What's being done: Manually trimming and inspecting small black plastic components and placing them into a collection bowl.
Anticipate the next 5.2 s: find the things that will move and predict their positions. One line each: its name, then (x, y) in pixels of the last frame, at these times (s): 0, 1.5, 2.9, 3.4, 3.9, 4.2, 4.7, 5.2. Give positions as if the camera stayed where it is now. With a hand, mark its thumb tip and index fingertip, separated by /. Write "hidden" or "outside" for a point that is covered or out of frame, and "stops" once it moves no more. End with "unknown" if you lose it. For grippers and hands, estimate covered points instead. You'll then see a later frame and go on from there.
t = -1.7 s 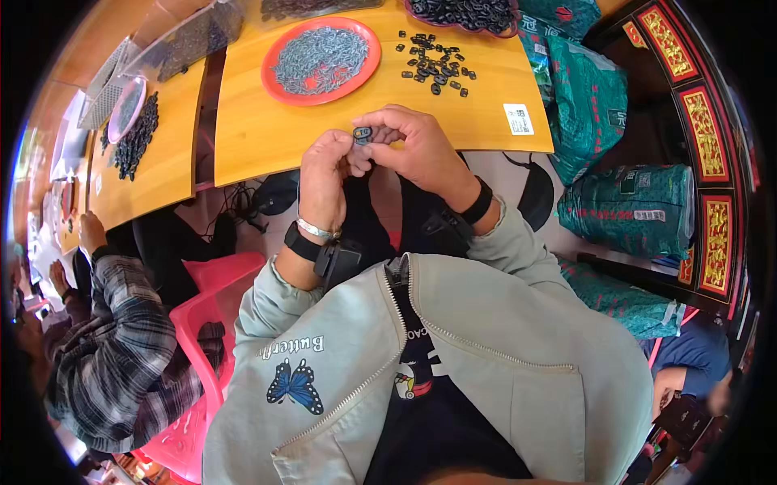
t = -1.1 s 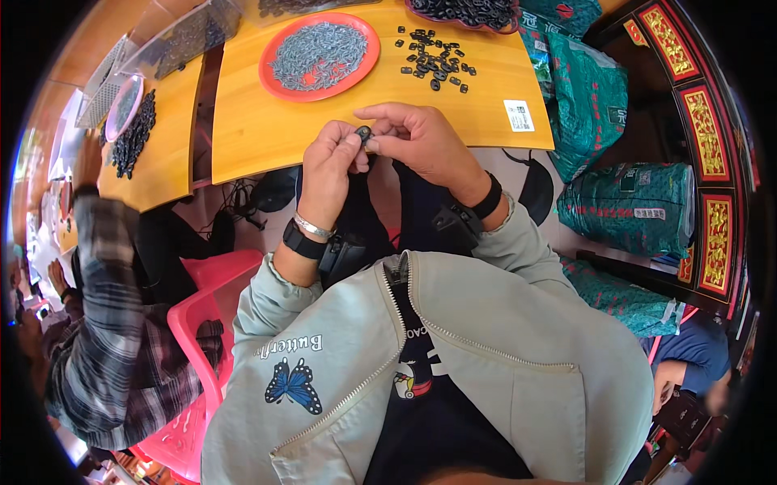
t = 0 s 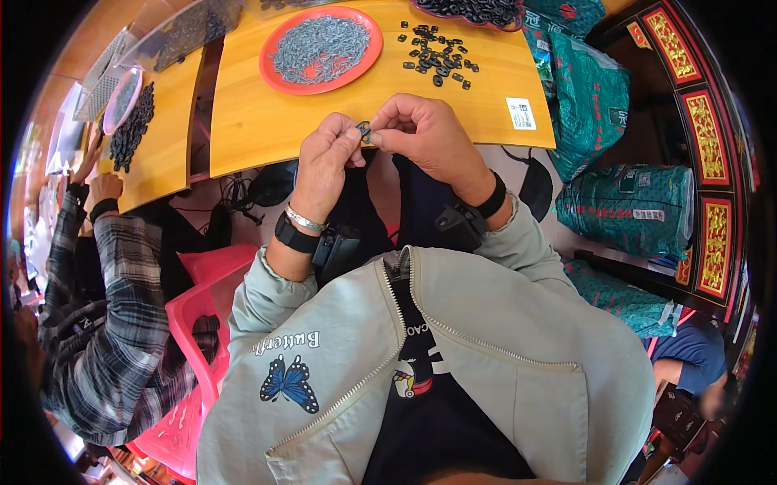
black oval plastic shell: (363, 130) (387, 145) (376, 170) (379, 178) (373, 138) (385, 137) hidden hidden
left hand: (353, 129)/(358, 138) (385, 156)/(386, 144) (371, 179)/(366, 154) (374, 183)/(375, 164) (361, 143)/(364, 135) (357, 134)/(357, 134) (354, 128)/(352, 128) (358, 133)/(355, 133)
right hand: (376, 140)/(376, 131) (399, 159)/(385, 136) (383, 191)/(378, 164) (388, 193)/(381, 173) (382, 150)/(367, 130) (391, 141)/(383, 130) outside (420, 46)/(420, 44)

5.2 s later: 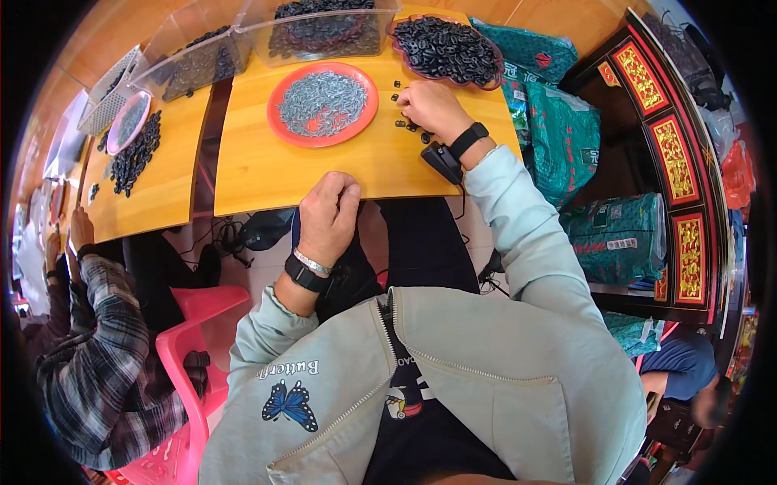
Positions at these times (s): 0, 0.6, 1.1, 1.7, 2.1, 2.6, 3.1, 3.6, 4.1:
left hand: (354, 187)/(352, 187) (348, 183)/(346, 185) (330, 171)/(350, 185) (334, 178)/(338, 184) (330, 175)/(332, 182) (310, 173)/(318, 176) (273, 170)/(283, 172) (273, 173)/(281, 177) (273, 174)/(281, 179)
right hand: (407, 106)/(407, 105) (401, 118)/(405, 116) (350, 178)/(352, 173) (348, 180)/(348, 179) (342, 179)/(348, 179) (321, 169)/(327, 165) (322, 102)/(326, 103) (326, 113)/(328, 110) (323, 93)/(324, 94)

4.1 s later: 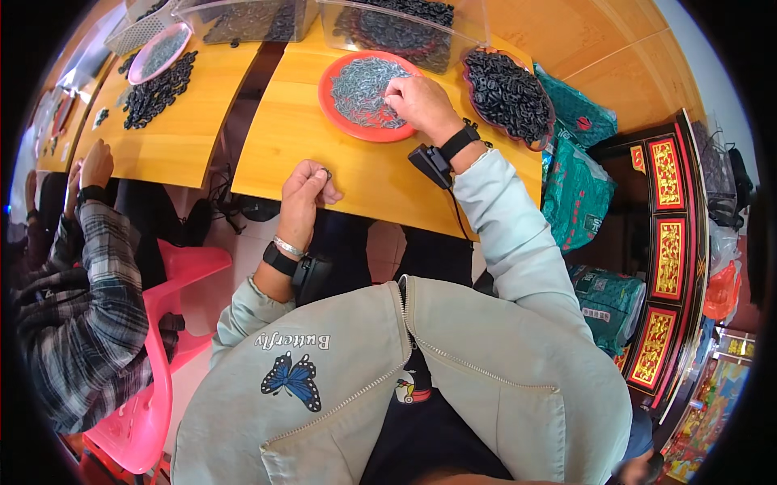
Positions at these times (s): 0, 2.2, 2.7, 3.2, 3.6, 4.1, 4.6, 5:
small black plastic insert: (327, 173) (327, 173) (326, 174) (363, 160) (383, 167) (383, 171) (384, 182) (378, 181)
tiny metal spring: hidden hidden hidden hidden hidden (398, 170) (391, 183) (387, 182)
left hand: (321, 170)/(327, 177) (321, 169)/(328, 175) (319, 169)/(326, 177) (355, 160)/(362, 163) (377, 166)/(383, 168) (376, 168)/(384, 172) (376, 177)/(382, 181) (370, 177)/(378, 181)
right hand: (391, 99)/(391, 99) (378, 115)/(378, 116) (386, 101)/(379, 97) (418, 132)/(410, 132) (413, 154)/(403, 158) (407, 170)/(398, 165) (399, 187)/(396, 183) (396, 186)/(396, 184)

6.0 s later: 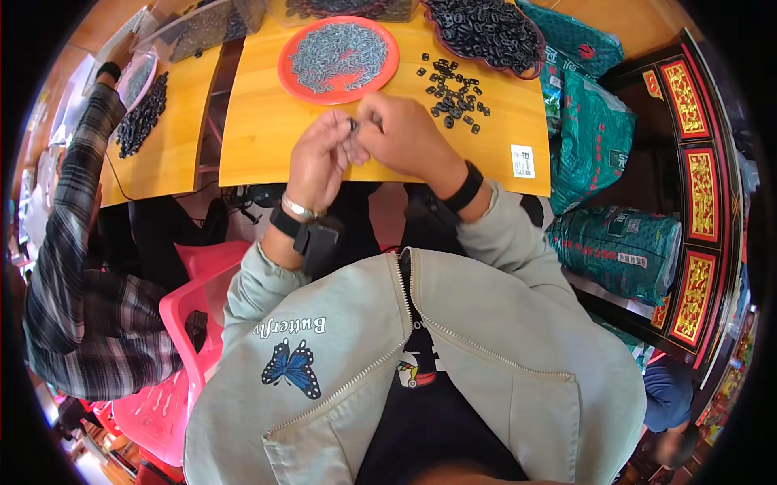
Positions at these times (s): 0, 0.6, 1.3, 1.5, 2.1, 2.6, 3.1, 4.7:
small black plastic insert: (353, 124) (355, 116) (357, 105) (362, 118) (367, 125) (365, 126) (358, 130) (354, 131)
tiny metal spring: hidden hidden (379, 99) (377, 111) (373, 121) (372, 124) hidden hidden
left hand: (342, 121)/(348, 124) (321, 44)/(330, 49) (350, 106)/(359, 113) (355, 120)/(361, 125) (361, 127)/(363, 134) (360, 129)/(362, 136) (356, 133)/(362, 140) (350, 132)/(355, 139)
right hand: (366, 126)/(368, 121) (355, 34)/(366, 36) (391, 95)/(385, 96) (388, 109)/(381, 112) (382, 120)/(377, 121) (379, 123)/(376, 124) (371, 130)/(371, 132) (451, 131)/(449, 122)

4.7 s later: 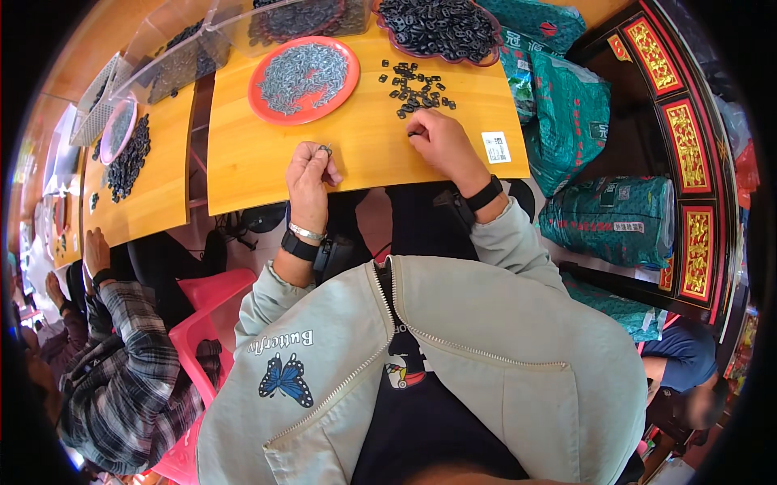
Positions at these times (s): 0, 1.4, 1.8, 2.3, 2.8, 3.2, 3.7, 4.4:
black oval plastic shell: (412, 133) (334, 150) (334, 154) (347, 151) (343, 150) (346, 154) (350, 144) (345, 145)
right hand: (419, 133)/(415, 126) (342, 157)/(329, 141) (347, 158)/(339, 149) (352, 148)/(345, 146) (354, 148)/(346, 145) (355, 154)/(350, 155) (363, 140)/(355, 140) (354, 146)/(352, 143)

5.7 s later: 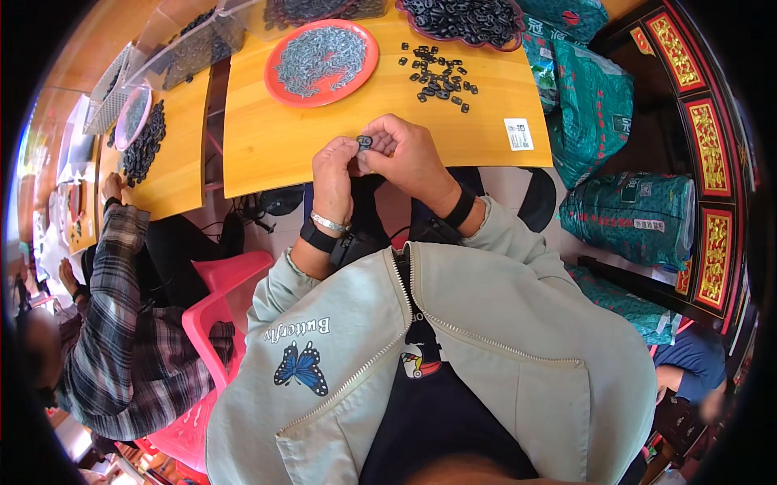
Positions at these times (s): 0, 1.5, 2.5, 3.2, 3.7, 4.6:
small black plastic insert: hidden hidden hidden (382, 77) (355, 134) hidden
right hand: (366, 152)/(369, 136) (371, 146)/(368, 143) (401, 56)/(399, 58) (392, 80)/(396, 76) (360, 137)/(367, 137) (357, 131)/(364, 131)

